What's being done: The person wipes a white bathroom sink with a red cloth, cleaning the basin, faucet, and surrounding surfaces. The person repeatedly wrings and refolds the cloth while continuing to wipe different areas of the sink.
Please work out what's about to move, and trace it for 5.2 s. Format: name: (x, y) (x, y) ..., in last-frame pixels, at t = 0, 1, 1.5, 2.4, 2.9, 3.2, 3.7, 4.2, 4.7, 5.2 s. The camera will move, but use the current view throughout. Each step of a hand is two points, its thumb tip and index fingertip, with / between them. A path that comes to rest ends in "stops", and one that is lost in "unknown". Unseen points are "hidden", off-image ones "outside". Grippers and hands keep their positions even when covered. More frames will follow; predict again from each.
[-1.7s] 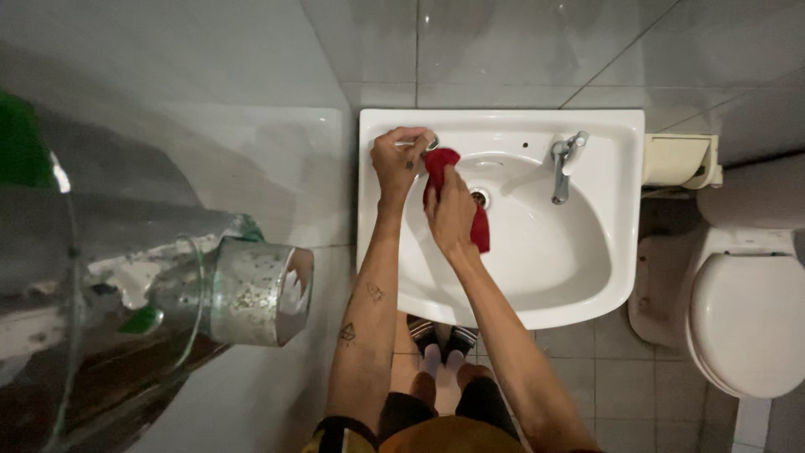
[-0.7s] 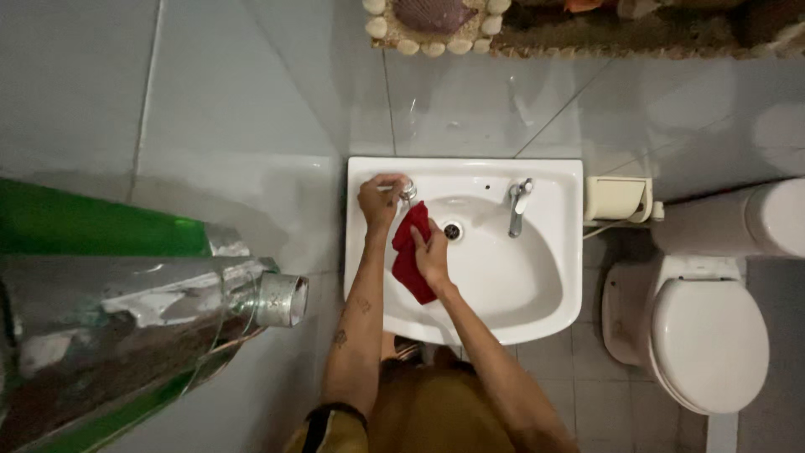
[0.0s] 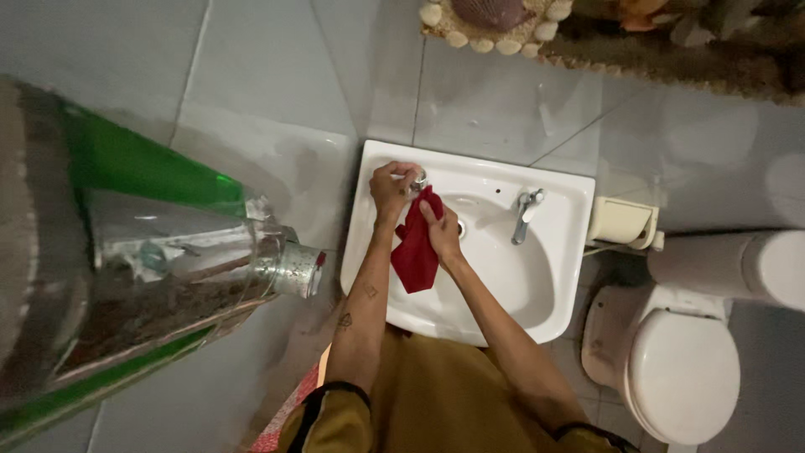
red cloth: (416, 244) (430, 236) (455, 200) (420, 184) (436, 197) (428, 197) (450, 192) (414, 178) (424, 184) (407, 173)
left hand: (416, 170)/(413, 166) (422, 167)/(419, 167) (428, 201)/(433, 199) (421, 205)/(422, 213) (426, 199)/(430, 212) (422, 207)/(427, 215) (416, 213)/(416, 217) (424, 211)/(435, 209) (421, 204)/(430, 210) (419, 209)/(421, 220)
right hand: (423, 200)/(419, 202) (432, 213)/(428, 210) (456, 185)/(452, 179) (410, 176)/(416, 159) (421, 155)/(425, 154) (418, 182)/(428, 167) (410, 163)/(419, 157) (413, 188)/(411, 176) (415, 160)/(419, 154) (415, 184)/(416, 160)

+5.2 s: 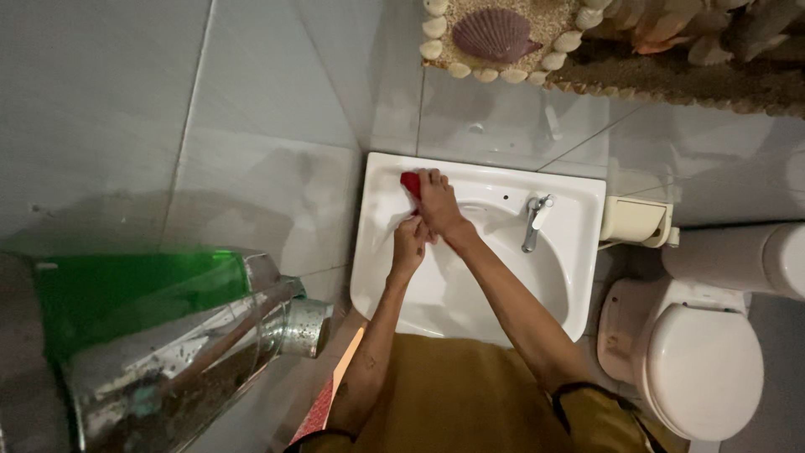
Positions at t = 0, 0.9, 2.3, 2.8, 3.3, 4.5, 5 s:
red cloth: (413, 185) (439, 214) (444, 231) (443, 232) (465, 268) (408, 214) (397, 213)
left hand: (426, 223)/(428, 234) (431, 213)/(437, 229) (425, 215)/(433, 227) (412, 227)/(425, 232) (452, 279)/(436, 253) (404, 213)/(396, 195) (423, 180)/(423, 178)
right hand: (421, 197)/(421, 172) (437, 200)/(441, 214) (412, 192)/(412, 183) (452, 211)/(455, 191) (497, 229)/(476, 226) (438, 224)/(434, 223) (438, 227)/(436, 221)

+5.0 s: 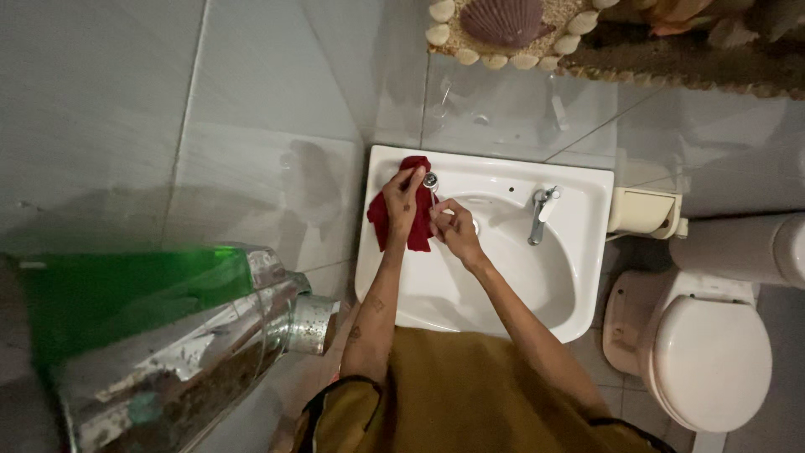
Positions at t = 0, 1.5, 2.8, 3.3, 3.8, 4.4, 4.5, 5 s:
left hand: (422, 173)/(421, 171) (445, 168)/(439, 169) (426, 180)/(430, 175) (425, 173)/(422, 177) (433, 202)/(416, 169) (432, 200)/(416, 175) (432, 197)/(418, 175) (442, 193)/(424, 172)

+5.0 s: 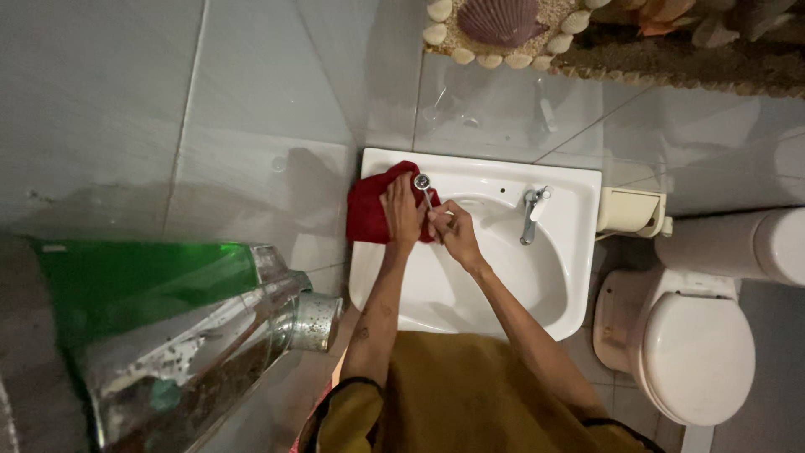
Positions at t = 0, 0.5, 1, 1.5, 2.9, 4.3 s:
red cloth: (379, 206) (378, 208) (382, 206) (376, 215) (429, 235) (436, 223)
left hand: (429, 193)/(411, 172) (418, 198)/(408, 170) (422, 194)/(403, 174) (413, 202)/(393, 185) (403, 219)/(407, 216) (427, 204)/(426, 214)
right hand: (431, 213)/(433, 218) (431, 215)/(432, 219) (433, 210)/(435, 216) (435, 211)/(436, 216) (436, 214)/(434, 213) (416, 174)/(409, 166)

